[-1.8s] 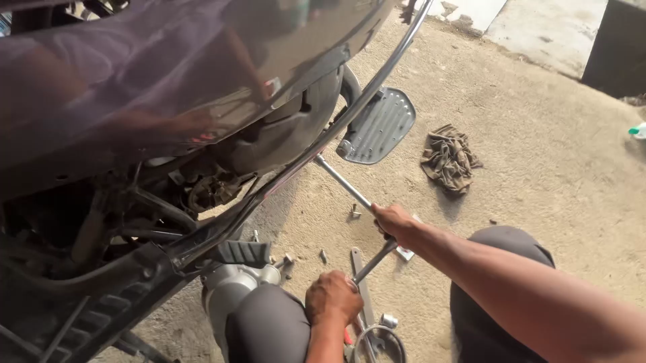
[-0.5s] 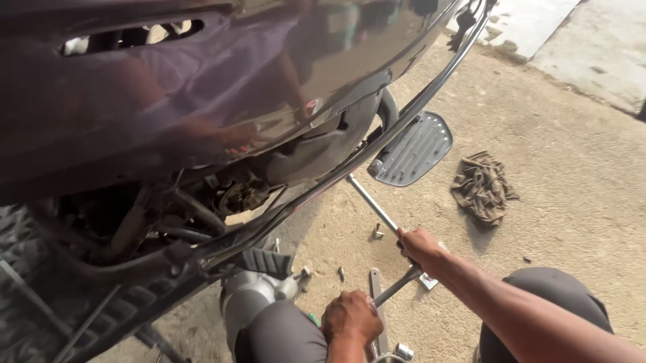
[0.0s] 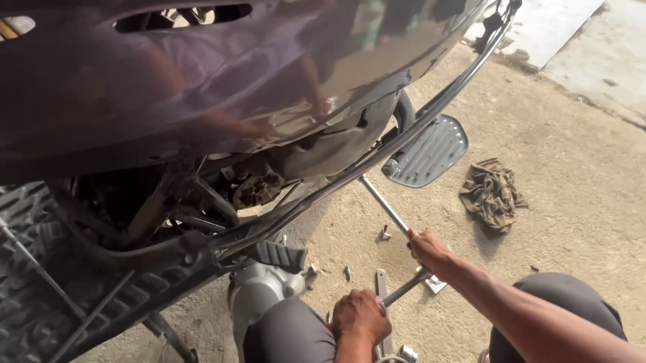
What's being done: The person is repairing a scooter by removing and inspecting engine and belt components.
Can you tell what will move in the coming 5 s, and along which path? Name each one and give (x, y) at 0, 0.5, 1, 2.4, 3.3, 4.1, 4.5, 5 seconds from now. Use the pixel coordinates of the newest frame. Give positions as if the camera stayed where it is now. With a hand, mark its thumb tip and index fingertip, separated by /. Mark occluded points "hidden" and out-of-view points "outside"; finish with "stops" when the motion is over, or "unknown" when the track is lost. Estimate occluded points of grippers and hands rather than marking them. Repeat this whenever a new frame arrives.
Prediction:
long chrome L-shaped socket wrench: (404, 229) (405, 234) (386, 261) (409, 225) (425, 233) (414, 229) stops
small pink-red rag: hidden hidden hidden (364, 322) (391, 278) (396, 240) stops
left hand: (377, 311)/(370, 313) (376, 303)/(368, 309) (395, 307)/(388, 312) (401, 301)/(394, 294) (401, 280)/(396, 279) (398, 203)/(402, 210) (394, 203)/(397, 206) (393, 205)/(396, 209)
right hand: (409, 235)/(410, 254) (412, 248)/(416, 260) (414, 240)/(416, 257) (414, 233)/(415, 251) (431, 243)/(418, 240) (423, 249)/(412, 242) stops

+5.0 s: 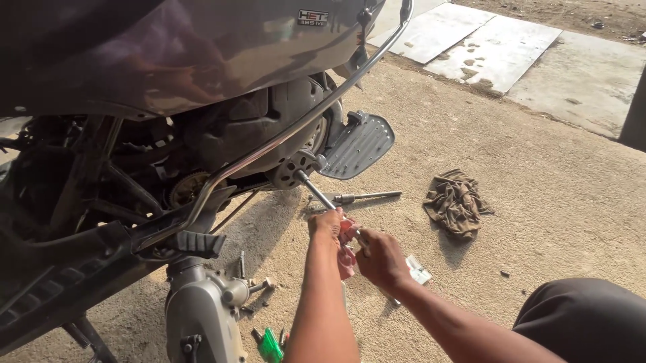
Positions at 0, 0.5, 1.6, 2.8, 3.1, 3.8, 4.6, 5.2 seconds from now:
long chrome L-shaped socket wrench: (356, 234) (355, 236) (347, 239) (349, 284) (363, 297) (366, 297) (369, 281) (364, 287)
chrome socket: (301, 174) (298, 176) (299, 179) (300, 172) (300, 172) (300, 172) (300, 172) (308, 160)
small pink-red rag: (346, 248) (343, 249) (341, 252) (340, 290) (338, 292) (337, 300) (334, 248) (289, 238)
left hand: (339, 210)/(343, 214) (336, 210)/(341, 214) (333, 211)/(339, 217) (339, 273)/(336, 272) (334, 274)/(333, 275) (335, 279)/(330, 276) (323, 229)/(326, 230) (295, 177)/(291, 179)
right hand: (363, 250)/(356, 240) (356, 253)/(353, 247) (354, 255)/(350, 244) (352, 301)/(352, 289) (366, 309)/(365, 301) (356, 270)/(359, 270) (339, 241)/(341, 229) (327, 167)/(317, 179)

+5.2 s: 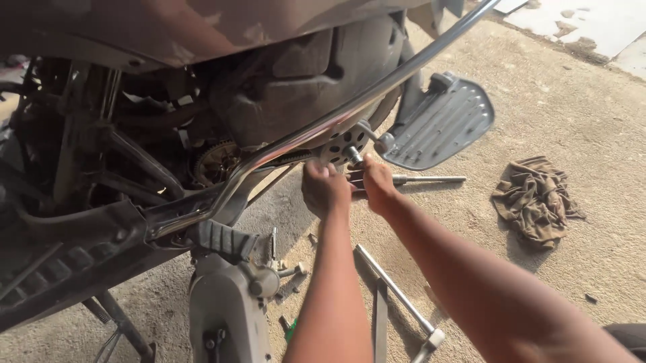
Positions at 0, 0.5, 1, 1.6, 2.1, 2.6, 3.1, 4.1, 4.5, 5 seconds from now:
chrome socket: (354, 155) (360, 180) (352, 173) (348, 175) (350, 171) (352, 167) (354, 164) hidden hidden hidden
small pink-red rag: (315, 239) (267, 224) (265, 232) (269, 239) (277, 219) (319, 218) (339, 198) (336, 191) (289, 230) (282, 224)
left hand: (330, 165)/(325, 166) (331, 201)/(320, 167) (324, 213)/(314, 177) (319, 211)/(313, 192) (324, 170)/(315, 164) (317, 167)/(309, 167) (347, 155)/(330, 152) (326, 157)/(304, 176) (325, 175)/(314, 184) (325, 171)/(313, 179)
right hand: (369, 154)/(355, 166) (360, 174)/(349, 182) (343, 173)/(350, 167) (349, 171)/(350, 175) (349, 166)/(337, 179) (336, 179)/(341, 188) (345, 176)/(342, 183) (340, 179)/(350, 178) (349, 164)/(349, 178) (351, 165)/(353, 176)

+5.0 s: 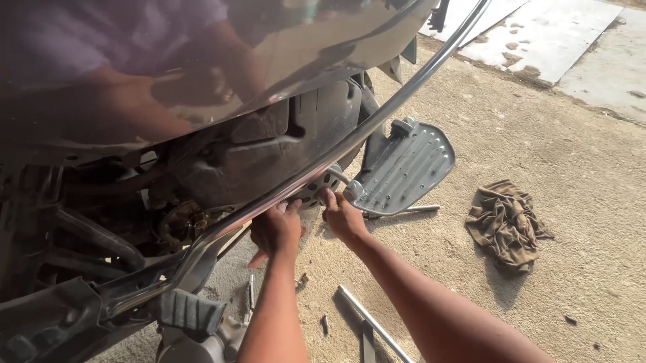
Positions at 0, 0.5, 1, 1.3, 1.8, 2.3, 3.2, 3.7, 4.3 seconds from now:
small pink-red rag: (257, 259) (290, 280) (305, 236) (309, 220) (297, 233) (327, 235) (307, 257) (281, 273) (289, 232)
left hand: (299, 200)/(288, 208) (286, 249)/(278, 249) (288, 191)/(293, 214) (303, 203)/(297, 186) (279, 213)/(287, 214) (306, 213)/(300, 186) (315, 215)/(307, 223) (286, 243)/(275, 230) (292, 217)/(292, 220)
right hand: (326, 190)/(329, 200) (334, 282)/(340, 279) (333, 183)/(320, 201) (319, 182)/(324, 193) (326, 180)/(330, 190) (323, 193)/(320, 197) (334, 217)/(354, 229) (358, 251)/(376, 260) (336, 218)/(356, 227)

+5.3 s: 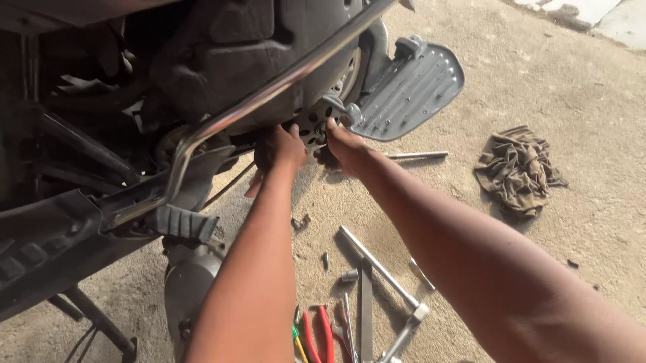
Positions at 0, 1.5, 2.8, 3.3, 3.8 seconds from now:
left hand: (296, 127)/(280, 126) (301, 133)/(289, 145) (295, 133)/(296, 134) (301, 133)/(287, 140) (297, 132)/(284, 138)
right hand: (330, 118)/(319, 139) (335, 131)/(319, 150) (317, 138)/(326, 136) (320, 141)/(332, 132) (329, 126)/(321, 138)

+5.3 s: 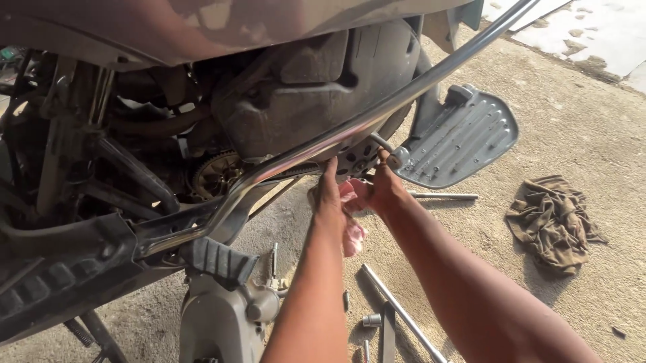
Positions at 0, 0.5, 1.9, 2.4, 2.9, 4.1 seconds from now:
round perforated metal clutch bell: (357, 159) (354, 158) (396, 279) (347, 313) (323, 330) (323, 330)
small pink-red rag: (352, 212) (349, 208) (374, 318) (352, 338) (335, 354) (339, 341)
left hand: (331, 155)/(341, 171) (332, 146)/(339, 166) (364, 263)/(352, 286) unknown
right hand: (385, 148)/(365, 160) (385, 145)/(343, 169) (423, 256)/(399, 248) (389, 303)/(384, 305) (365, 308)/(373, 309) (386, 317)/(384, 315)

